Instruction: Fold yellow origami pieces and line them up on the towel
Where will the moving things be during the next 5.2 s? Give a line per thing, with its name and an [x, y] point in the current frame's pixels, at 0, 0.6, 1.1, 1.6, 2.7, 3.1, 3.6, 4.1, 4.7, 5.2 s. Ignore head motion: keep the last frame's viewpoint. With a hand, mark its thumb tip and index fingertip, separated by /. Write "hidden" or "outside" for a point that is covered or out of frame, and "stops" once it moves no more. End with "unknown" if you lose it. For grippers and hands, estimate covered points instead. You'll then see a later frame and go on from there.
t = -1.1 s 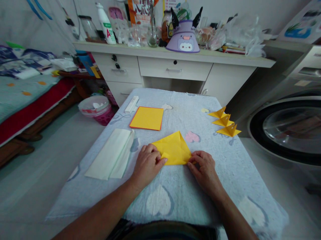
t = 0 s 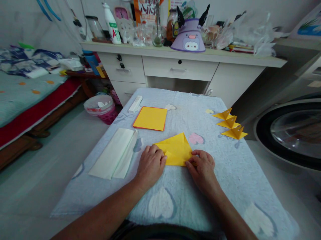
left hand: [164, 157]/[163, 161] [175, 176]/[181, 167] [181, 185]/[180, 166] [181, 185]/[179, 164] [181, 185]/[179, 163] [181, 185]/[180, 164] [177, 183]/[180, 164] stops
right hand: [188, 162]/[188, 165] [188, 162]/[189, 165] [188, 162]/[188, 164] [189, 161]/[189, 163] [190, 161]/[190, 162] [191, 161]/[191, 163] [197, 165]/[197, 161] [197, 164]/[196, 164] stops

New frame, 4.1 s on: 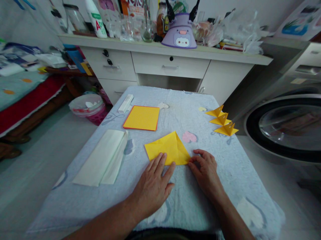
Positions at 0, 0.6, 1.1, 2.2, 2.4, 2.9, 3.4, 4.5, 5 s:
left hand: [170, 183]/[174, 164] [172, 185]/[174, 164] [172, 185]/[174, 164] [172, 188]/[176, 165] [173, 188]/[177, 166] [176, 194]/[182, 168] [182, 192]/[184, 166] stops
right hand: [191, 162]/[190, 162] [191, 162]/[189, 163] [191, 162]/[189, 163] [190, 161]/[189, 163] [190, 161]/[189, 163] [193, 160]/[191, 159] [194, 162]/[191, 160] [188, 161]/[193, 156] [189, 161]/[193, 157]

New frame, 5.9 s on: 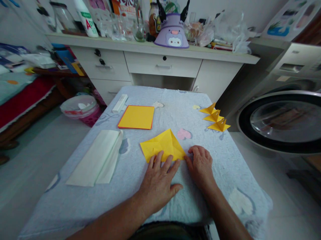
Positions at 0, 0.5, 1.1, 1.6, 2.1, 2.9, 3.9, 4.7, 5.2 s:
right hand: [187, 155]/[189, 153] [189, 157]/[190, 153] [186, 156]/[189, 152] [191, 161]/[189, 153] [190, 158]/[189, 153] [189, 158]/[189, 153] [184, 156]/[187, 152] [192, 158]/[190, 153] [190, 156]/[189, 152]

